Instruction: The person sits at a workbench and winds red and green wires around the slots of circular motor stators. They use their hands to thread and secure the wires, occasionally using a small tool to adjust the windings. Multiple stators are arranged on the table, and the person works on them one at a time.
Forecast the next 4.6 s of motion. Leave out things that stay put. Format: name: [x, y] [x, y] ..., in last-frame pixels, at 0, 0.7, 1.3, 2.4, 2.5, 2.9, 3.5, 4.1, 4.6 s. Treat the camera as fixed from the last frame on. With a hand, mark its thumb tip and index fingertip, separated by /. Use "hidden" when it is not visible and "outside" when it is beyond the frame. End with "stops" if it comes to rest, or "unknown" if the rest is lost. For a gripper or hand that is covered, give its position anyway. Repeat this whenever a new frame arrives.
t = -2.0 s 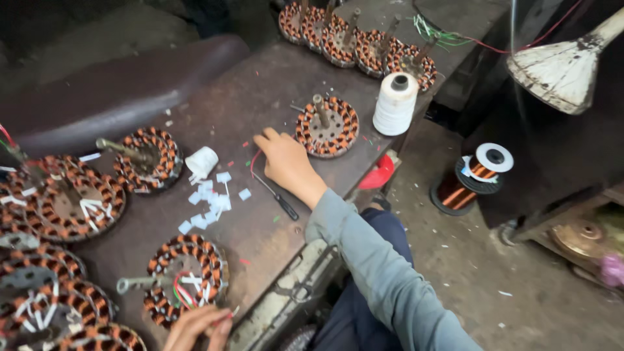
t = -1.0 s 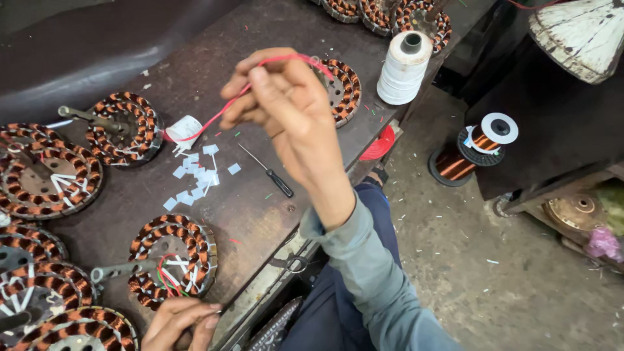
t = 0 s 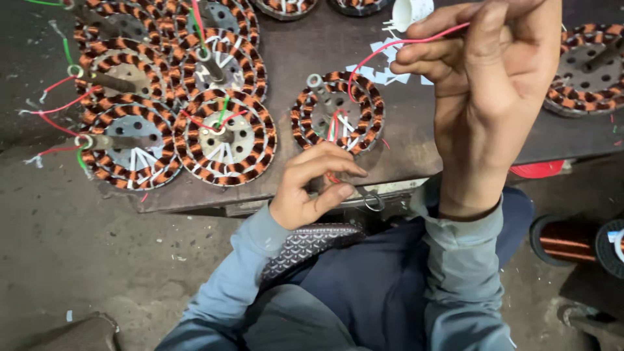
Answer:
loose red wire: [429, 39] [396, 46] [403, 74] [347, 129] [367, 125] [447, 103] [463, 105] [461, 107] [411, 105]
copper-wound stator with shaft and leads: [337, 114] [337, 114] [337, 114] [337, 114] [337, 114] [337, 114] [352, 119] [351, 119] [346, 115]
left hand: [351, 188]/[357, 173] [355, 190]/[363, 178] [309, 140]/[319, 128] [323, 132]/[322, 112] [336, 135]/[333, 115] [365, 159]/[312, 112] [359, 173]/[362, 140] [353, 170]/[363, 140] [351, 167]/[357, 138]
right hand: [493, 34]/[479, 20] [431, 38]/[434, 46] [443, 55]/[440, 66] [386, 132]/[402, 113] [371, 151]/[384, 130] [405, 87]/[415, 84] [411, 80]/[435, 80] [430, 96]/[450, 88] [410, 107]/[430, 99]

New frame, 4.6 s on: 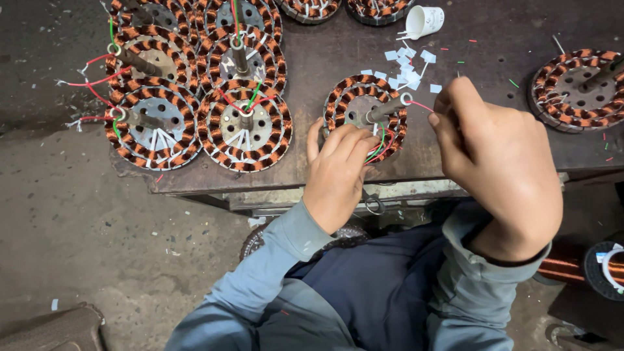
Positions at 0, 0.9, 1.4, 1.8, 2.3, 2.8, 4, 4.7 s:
loose red wire: [431, 110] hidden hidden hidden [405, 103] [416, 105] [460, 203] [445, 148]
copper-wound stator with shaft and leads: [365, 119] [377, 119] [376, 120] [381, 119] [354, 115] [353, 115] [344, 109] [345, 113]
left hand: [365, 168]/[374, 140] [376, 163]/[393, 139] [376, 165]/[392, 140] [386, 165]/[394, 137] [369, 175]/[371, 146] [367, 176]/[368, 145] [357, 148]/[354, 152] [366, 159]/[358, 153]

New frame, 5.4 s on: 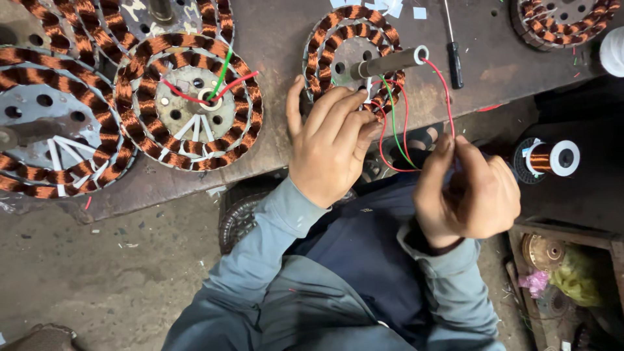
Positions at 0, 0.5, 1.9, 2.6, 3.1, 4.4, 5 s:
loose red wire: [451, 122] [464, 98] [400, 152] [399, 146] [466, 149] [549, 134] [509, 57]
copper-wound stator with shaft and leads: [353, 62] [353, 64] [384, 83] [397, 92] [392, 78] [384, 68] [383, 67]
left hand: [379, 127]/[364, 118] [380, 129]/[365, 122] [384, 131]/[388, 118] [387, 153]/[388, 150] [388, 149]/[383, 140] [388, 144]/[382, 139] [388, 143]/[382, 135]
right hand: [448, 132]/[462, 136] [474, 125]/[473, 104] [405, 162]/[401, 155] [397, 152]/[393, 147] [471, 158]/[480, 157] [534, 66]/[548, 77] [513, 74]/[541, 29]

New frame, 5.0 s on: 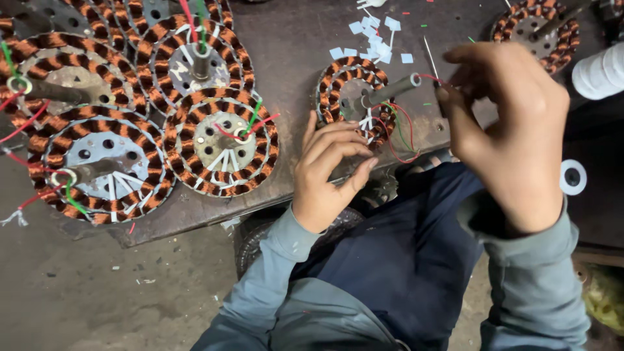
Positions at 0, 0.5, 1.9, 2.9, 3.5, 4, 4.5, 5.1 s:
loose red wire: [438, 82] [454, 80] [496, 93] [389, 162] [407, 171] [541, 97] [524, 73] [498, 84]
left hand: [371, 160]/[364, 155] [373, 160]/[365, 154] [373, 158]/[366, 150] [365, 156]/[357, 148] [358, 157]/[351, 157] [360, 156]/[352, 159] [369, 157]/[354, 158] [367, 159]/[353, 159]
right hand: [446, 93]/[452, 61] [427, 106]/[443, 63] [505, 104]/[514, 106] [388, 176]/[391, 174] [417, 178]/[420, 174] [571, 108]/[576, 110] [565, 135]/[568, 91] [538, 114]/[522, 92]

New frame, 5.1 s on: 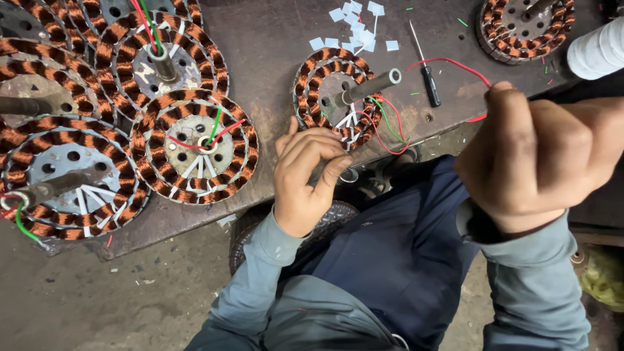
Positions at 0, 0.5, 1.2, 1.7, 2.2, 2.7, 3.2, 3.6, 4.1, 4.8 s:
loose red wire: [483, 79] [432, 102] [411, 84] [401, 61] [424, 69] [402, 63] [402, 60] [407, 60] [413, 60] [393, 66]
left hand: [350, 158]/[337, 159] [348, 158]/[335, 161] [347, 157]/[334, 158] [340, 150]/[333, 149] [326, 126]/[320, 99] [328, 126]/[318, 97] [327, 127]/[318, 100] [331, 128]/[322, 100] [326, 127]/[324, 96] [324, 106]/[328, 97]
right hand: [525, 110]/[506, 88] [453, 117]/[448, 113] [432, 101]/[431, 92] [407, 81]/[410, 69] [410, 77]/[412, 68] [438, 82]/[433, 74] [439, 78]/[434, 70] [429, 84]/[422, 79] [435, 81]/[434, 73] [432, 102]/[431, 94]

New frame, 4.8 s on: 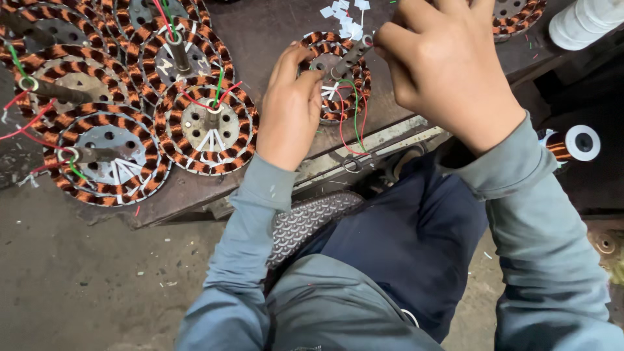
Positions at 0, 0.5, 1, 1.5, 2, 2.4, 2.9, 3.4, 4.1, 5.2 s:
loose red wire: [371, 41] [345, 55] [329, 52] [333, 46] [329, 49] [334, 41] [340, 31] [347, 22] stops
left hand: [315, 83]/[318, 75] [307, 85]/[310, 75] [314, 97]/[313, 87] [308, 92]/[311, 84] [313, 83]/[311, 76] [319, 95]/[313, 82] [324, 109]/[311, 100] [317, 84]/[309, 79] [320, 102]/[315, 87] [327, 102]/[323, 90]
right hand: [404, 61]/[401, 52] [375, 66]/[375, 57] [349, 58]/[354, 50] [373, 50]/[371, 39] [373, 59]/[369, 46] [353, 63]/[354, 50] [362, 66]/[356, 36] [378, 135]/[352, 121] [356, 112]/[346, 87] [349, 94]/[359, 88]

